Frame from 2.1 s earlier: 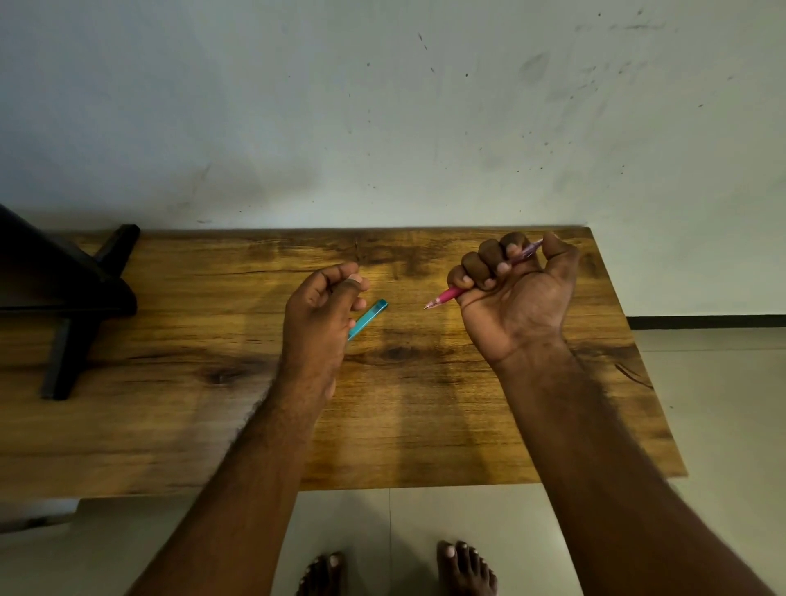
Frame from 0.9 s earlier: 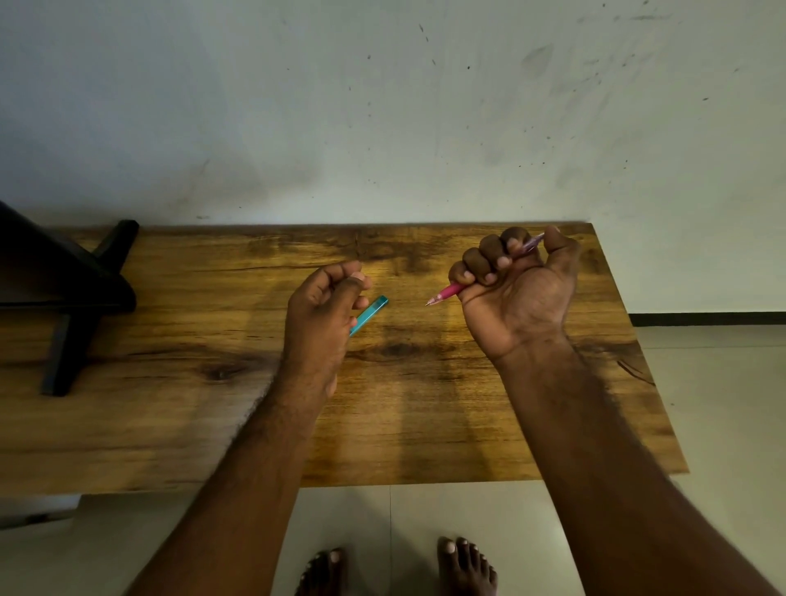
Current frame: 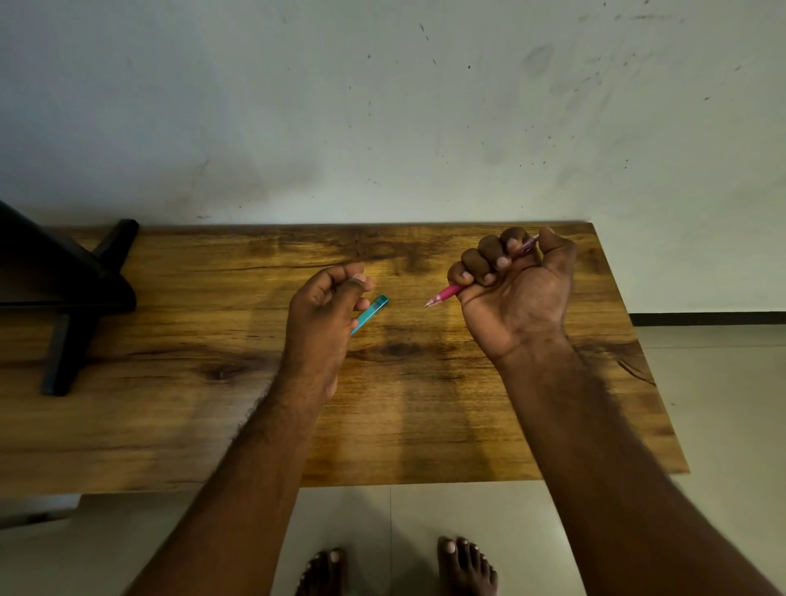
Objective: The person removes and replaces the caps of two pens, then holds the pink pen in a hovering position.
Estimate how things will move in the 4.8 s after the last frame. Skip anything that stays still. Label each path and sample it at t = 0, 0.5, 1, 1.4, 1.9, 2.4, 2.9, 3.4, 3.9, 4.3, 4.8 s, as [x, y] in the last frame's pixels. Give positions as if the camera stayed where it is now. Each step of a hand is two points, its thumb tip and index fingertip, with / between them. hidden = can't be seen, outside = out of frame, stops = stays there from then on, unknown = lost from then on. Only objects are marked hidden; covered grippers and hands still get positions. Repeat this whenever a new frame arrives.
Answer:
pink pen: [485, 269] [485, 270] [485, 268] [485, 269] [487, 267] [492, 268] [495, 265] [503, 255] [508, 250] [512, 244] [521, 237]
right hand: [535, 228]/[512, 250] [534, 229]/[512, 250] [534, 227]/[510, 247] [534, 227]/[513, 249] [538, 227]/[512, 247] [547, 229]/[521, 246] [551, 230]/[525, 248] [565, 223]/[541, 240] [572, 217]/[551, 235] [580, 210]/[554, 230] [594, 203]/[570, 222]

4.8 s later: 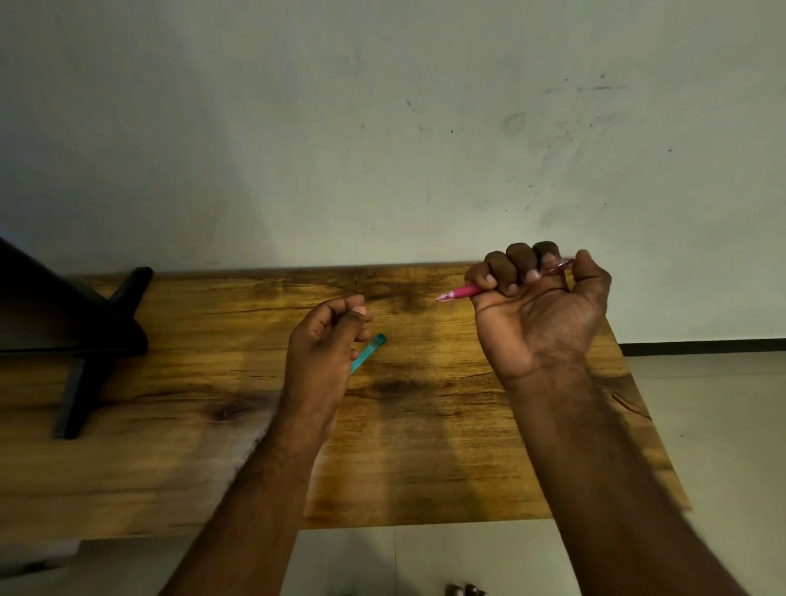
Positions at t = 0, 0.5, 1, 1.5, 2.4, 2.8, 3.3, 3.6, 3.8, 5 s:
pink pen: [505, 280] [512, 274] [512, 275] [510, 278] [508, 278] [506, 280] [503, 281] [503, 283] [502, 284] [473, 288]
right hand: [570, 248]/[547, 267] [582, 243]/[558, 263] [580, 244]/[557, 265] [577, 245]/[555, 265] [572, 246]/[551, 266] [567, 248]/[547, 270] [561, 248]/[544, 268] [563, 250]/[544, 270] [563, 250]/[542, 270] [498, 237]/[468, 272]

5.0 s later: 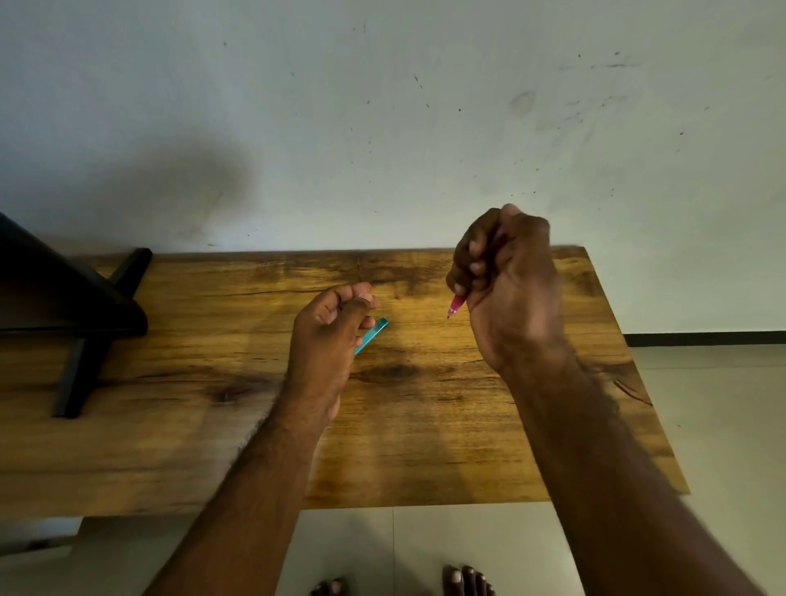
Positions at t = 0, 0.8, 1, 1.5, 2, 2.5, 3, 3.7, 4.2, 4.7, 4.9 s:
pink pen: [479, 269] [476, 272] [481, 271] [497, 268] [503, 269] [504, 270] [508, 268] stops
left hand: [361, 296]/[370, 286] [362, 296]/[372, 287] [362, 295]/[373, 287] [362, 297]/[371, 287] [362, 299]/[371, 287] [362, 298]/[371, 287] [364, 299]/[373, 288] [363, 299]/[372, 288] [363, 299]/[374, 289] [373, 299]/[381, 289] [389, 306]/[400, 287]
right hand: [506, 218]/[474, 253] [500, 225]/[474, 256] [518, 215]/[486, 251] [549, 220]/[520, 248] [560, 229]/[538, 251] [562, 229]/[540, 251] [568, 229]/[543, 250] [568, 229]/[545, 250] [572, 230]/[546, 249] [576, 233]/[552, 250] [577, 234]/[553, 251]

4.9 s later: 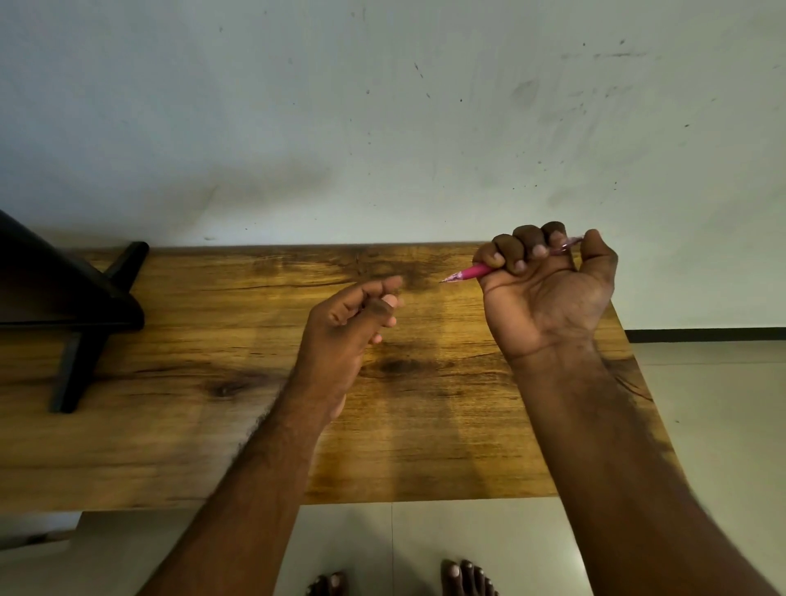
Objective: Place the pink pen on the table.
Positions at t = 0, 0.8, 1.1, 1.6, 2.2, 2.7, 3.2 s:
pink pen: [512, 261] [481, 265] [475, 265] [470, 272] [419, 334] [413, 345] [410, 347]
left hand: [388, 301]/[399, 281] [411, 309]/[404, 288] [407, 308]/[401, 289] [374, 298]/[369, 286] [369, 342]/[360, 322] [384, 344]/[370, 322] [384, 343]/[368, 319]
right hand: [578, 228]/[555, 245] [536, 217]/[516, 241] [531, 216]/[512, 241] [485, 250]/[458, 232] [412, 303]/[424, 302] [411, 313]/[409, 311] [410, 311]/[408, 307]

